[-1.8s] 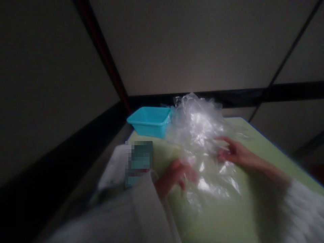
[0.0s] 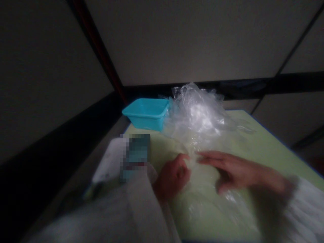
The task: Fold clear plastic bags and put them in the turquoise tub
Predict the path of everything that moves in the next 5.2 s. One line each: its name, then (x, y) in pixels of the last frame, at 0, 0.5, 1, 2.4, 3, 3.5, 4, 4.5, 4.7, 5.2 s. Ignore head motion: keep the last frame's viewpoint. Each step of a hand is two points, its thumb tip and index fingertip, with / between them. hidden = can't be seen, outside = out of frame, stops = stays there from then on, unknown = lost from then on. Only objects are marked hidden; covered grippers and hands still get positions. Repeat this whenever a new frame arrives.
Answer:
clear plastic bag: (210, 182) (212, 184) (206, 184) (212, 182) (215, 183) (215, 183) (212, 180) (216, 183) (215, 183) (211, 170)
left hand: (189, 171)/(191, 162) (185, 162)/(185, 163) (181, 165)/(184, 152) (201, 204)/(202, 171) (200, 204)/(201, 171) (198, 198)/(200, 174) (197, 190)/(198, 168) (194, 184)/(193, 160) (195, 192)/(194, 162) (198, 193)/(196, 163)
right hand: (219, 194)/(200, 163) (207, 187)/(193, 163) (211, 185)/(196, 166) (208, 167)/(200, 145) (213, 147)/(207, 136) (202, 158)/(194, 157) (193, 131)/(194, 132) (208, 157)/(197, 149) (204, 175)/(191, 157) (201, 119)/(199, 98)

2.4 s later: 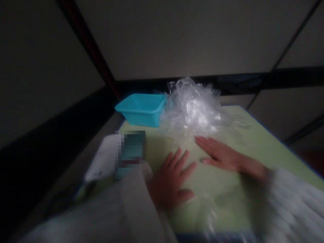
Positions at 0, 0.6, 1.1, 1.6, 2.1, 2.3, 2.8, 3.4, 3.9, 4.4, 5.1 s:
clear plastic bag: (208, 177) (210, 177) (210, 178) (207, 174) (211, 178) (211, 178) (207, 165) (207, 168) (208, 176) (205, 177) (208, 172)
left hand: (197, 198)/(198, 167) (196, 198)/(197, 166) (194, 193)/(196, 169) (193, 185)/(194, 163) (189, 179)/(189, 156) (191, 187)/(190, 158) (193, 188)/(192, 159) (194, 188)/(192, 158) (196, 193)/(190, 158) (192, 181)/(186, 151) (192, 181)/(192, 157)
right hand: (204, 163)/(196, 141) (208, 143)/(203, 132) (198, 153)/(190, 153) (189, 127)/(190, 128) (204, 152)/(193, 145) (200, 170)/(186, 153) (197, 115)/(194, 94) (215, 94)/(211, 89) (196, 169)/(187, 147) (198, 167)/(193, 143) (200, 162)/(195, 143)

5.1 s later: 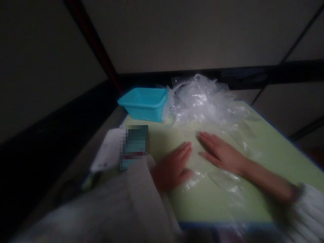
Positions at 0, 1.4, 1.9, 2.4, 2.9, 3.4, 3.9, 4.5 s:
left hand: (194, 174)/(194, 151) (197, 194)/(201, 159) (198, 234)/(206, 179) (213, 225)/(214, 174) (207, 213)/(214, 191) (205, 218)/(218, 198) outside/(220, 211) outside/(221, 227)
right hand: (202, 156)/(197, 137) (213, 160)/(216, 162) (217, 180)/(213, 162) (203, 184)/(211, 166) (203, 160)/(193, 146) (212, 147)/(207, 133) (211, 148)/(205, 132) (205, 186)/(193, 151)

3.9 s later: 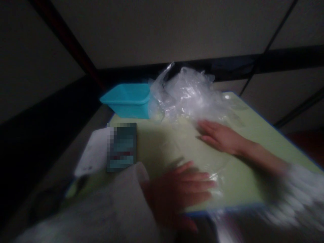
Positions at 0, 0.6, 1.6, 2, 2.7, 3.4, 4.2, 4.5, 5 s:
clear plastic bag: (198, 157) (198, 161) (198, 163) (194, 165) (194, 167) (195, 167) (195, 166) (195, 166) (196, 172)
left hand: (203, 235)/(210, 200) outside/(212, 215) (192, 197)/(199, 166) (180, 160)/(178, 139) (181, 157)/(179, 137) (181, 157)/(178, 136) (176, 147)/(177, 137) (175, 147)/(181, 136) (177, 155)/(182, 155)
right hand: (201, 140)/(195, 126) (197, 178)/(184, 145) (206, 162)/(194, 136) (197, 162)/(186, 135) (196, 161)/(186, 135) (213, 137)/(206, 124) (210, 133)/(202, 130) (210, 133)/(201, 126) (212, 140)/(199, 139)

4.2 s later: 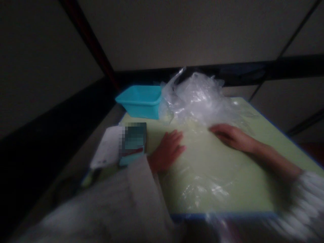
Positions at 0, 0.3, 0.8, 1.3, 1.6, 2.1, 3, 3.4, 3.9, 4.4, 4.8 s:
clear plastic bag: (201, 169) (202, 168) (203, 174) (203, 175) (204, 176) (204, 176) (205, 175) (204, 172) (204, 171) (204, 169) (205, 158)
left hand: (183, 148)/(184, 138) (183, 148)/(189, 138) (185, 156)/(189, 157) (188, 164)/(195, 155) (195, 179)/(199, 156) (194, 189)/(200, 161) (191, 195)/(199, 160) (192, 182)/(197, 152) (187, 165)/(190, 146) (185, 159)/(187, 141) (182, 158)/(183, 138)
right hand: (218, 137)/(210, 133) (218, 137)/(209, 130) (219, 144)/(206, 142) (215, 152)/(200, 144) (208, 165)/(196, 142) (208, 174)/(196, 143) (220, 153)/(215, 138) (222, 134)/(218, 136) (220, 135)/(219, 136) (225, 139)/(223, 138) (226, 140)/(227, 140)

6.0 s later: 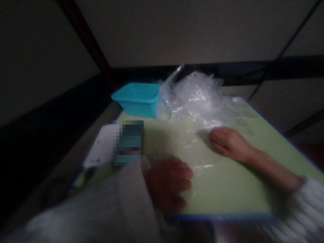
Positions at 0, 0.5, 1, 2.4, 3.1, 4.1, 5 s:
clear plastic bag: (197, 150) (196, 146) (195, 147) (195, 148) (196, 151) (205, 173) (204, 173)
left hand: (192, 208)/(186, 193) (181, 157)/(182, 161) (191, 185)/(200, 169) (193, 198)/(199, 164) (181, 158)/(183, 146) (185, 168)/(190, 156) (187, 184)/(197, 182)
right hand: (213, 142)/(212, 145) (212, 143)/(211, 145) (205, 164)/(210, 160) (204, 167)/(192, 141) (216, 159)/(204, 156) (208, 150)/(197, 145) (208, 147)/(200, 140)

